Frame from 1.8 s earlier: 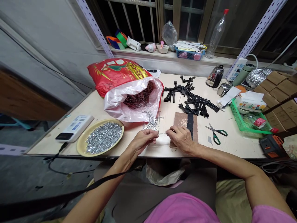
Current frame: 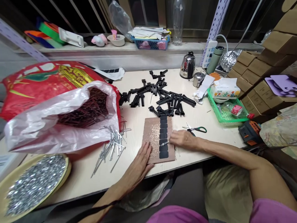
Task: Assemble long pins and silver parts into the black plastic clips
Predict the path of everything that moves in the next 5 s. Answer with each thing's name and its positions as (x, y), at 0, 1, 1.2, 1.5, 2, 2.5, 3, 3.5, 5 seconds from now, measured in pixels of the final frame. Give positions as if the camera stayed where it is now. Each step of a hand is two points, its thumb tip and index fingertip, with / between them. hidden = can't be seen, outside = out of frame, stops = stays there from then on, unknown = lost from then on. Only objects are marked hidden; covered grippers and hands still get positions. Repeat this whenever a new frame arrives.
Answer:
black plastic clip with pin: (169, 142) (172, 196) hidden hidden hidden hidden hidden hidden hidden
bunch of black plastic clips: hidden hidden hidden hidden (156, 110) (148, 105) (125, 127) (123, 129) (77, 136)
left hand: (151, 163)/(152, 147) (152, 164)/(153, 145) (153, 162)/(154, 145) (153, 163)/(154, 147) (113, 159)/(122, 148) (130, 126)/(135, 126) (131, 123)/(135, 125) (130, 126)/(134, 128) (76, 138)/(92, 128)
right hand: (170, 142)/(172, 144) (160, 183)/(160, 192) (156, 175)/(153, 190) (134, 188)/(142, 191) (161, 110)/(162, 106) (151, 109)/(150, 106) (138, 98)/(140, 103) (141, 98)/(136, 97) (96, 152)/(83, 128)

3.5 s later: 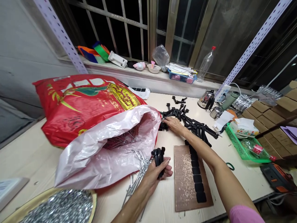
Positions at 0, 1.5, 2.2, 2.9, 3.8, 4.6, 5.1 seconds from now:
bunch of black plastic clips: (159, 160) (137, 173) hidden (106, 216) (127, 206) (134, 205) (128, 214)
left hand: (171, 158)/(168, 159) (154, 181)/(151, 163) unknown
right hand: (169, 124)/(164, 121) (145, 192)/(137, 161) (122, 176)/(123, 175) (154, 187)/(154, 188) (145, 209)/(145, 215) (152, 200)/(144, 194) (151, 175)/(151, 176)

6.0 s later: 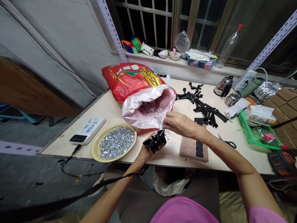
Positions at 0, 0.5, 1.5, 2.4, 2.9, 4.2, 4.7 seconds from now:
bunch of black plastic clips: (155, 141) (149, 137) (159, 135) (159, 129) (158, 130) (165, 128) (165, 132)
long silver pin: hidden (170, 125) (163, 127) hidden hidden hidden hidden
left hand: (166, 144)/(160, 140) (163, 140)/(159, 139) (163, 137)/(162, 130) (167, 134)/(162, 132) (166, 135)/(162, 134) (171, 134)/(167, 133) (171, 136)/(168, 134)
right hand: (162, 125)/(165, 129) (173, 123)/(173, 125) (171, 122)/(167, 126) (169, 116)/(165, 118) (168, 118)/(164, 120) (176, 113)/(175, 97) (166, 124)/(159, 110)

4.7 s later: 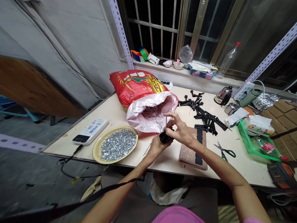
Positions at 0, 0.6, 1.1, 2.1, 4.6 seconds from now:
bunch of black plastic clips: (165, 137) (161, 132) (167, 131) (165, 131) (168, 132)
left hand: (171, 141)/(168, 139) (169, 138)/(165, 139) (169, 133)/(167, 132) (168, 126)/(170, 128) (158, 131)/(153, 139)
right hand: (167, 129)/(162, 116) (168, 125)/(167, 116) (166, 130)/(161, 128) (165, 129)/(167, 125) (171, 134)/(169, 125)

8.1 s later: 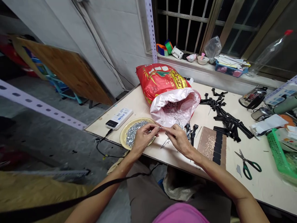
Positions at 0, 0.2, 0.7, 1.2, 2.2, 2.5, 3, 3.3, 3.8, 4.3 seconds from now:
black plastic clip with pin: (167, 130) (170, 130) (177, 132) (181, 134) (184, 137) (183, 138) stops
left hand: (160, 128)/(159, 130) (165, 128)/(163, 129) (173, 130)/(172, 131) (179, 132)/(176, 133) (181, 134)/(177, 135) (180, 134)/(178, 137) (179, 135)/(180, 135) (181, 136)/(179, 136) (182, 136)/(178, 137) (183, 138)/(179, 140)
right hand: (166, 133)/(158, 127) (170, 134)/(162, 128) (177, 135)/(170, 130) (181, 137)/(174, 131) (184, 138)/(179, 136) (183, 139)/(178, 137) (182, 140)/(179, 140) (183, 141)/(181, 139) (183, 140)/(181, 140) (183, 141)/(182, 142)

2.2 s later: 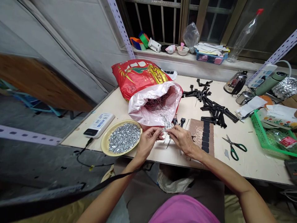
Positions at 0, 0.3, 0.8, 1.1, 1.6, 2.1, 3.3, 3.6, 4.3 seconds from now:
black plastic clip with pin: (168, 131) (168, 133) (170, 135) (169, 134) (169, 134) (169, 134) (173, 137) (173, 135) (203, 133)
left hand: (162, 129)/(161, 131) (162, 130)/(163, 132) (161, 130)/(165, 130) (164, 131)/(164, 132) (164, 132)/(163, 133) (165, 133)/(164, 135) (166, 132)/(163, 136) (169, 131)/(166, 135) (185, 136)/(185, 134)
right hand: (168, 133)/(164, 131) (167, 134)/(163, 132) (167, 135)/(164, 135) (168, 136)/(166, 134) (168, 135)/(166, 135) (169, 135)/(169, 137) (168, 139)/(167, 134) (175, 135)/(172, 136) (202, 133)/(201, 134)

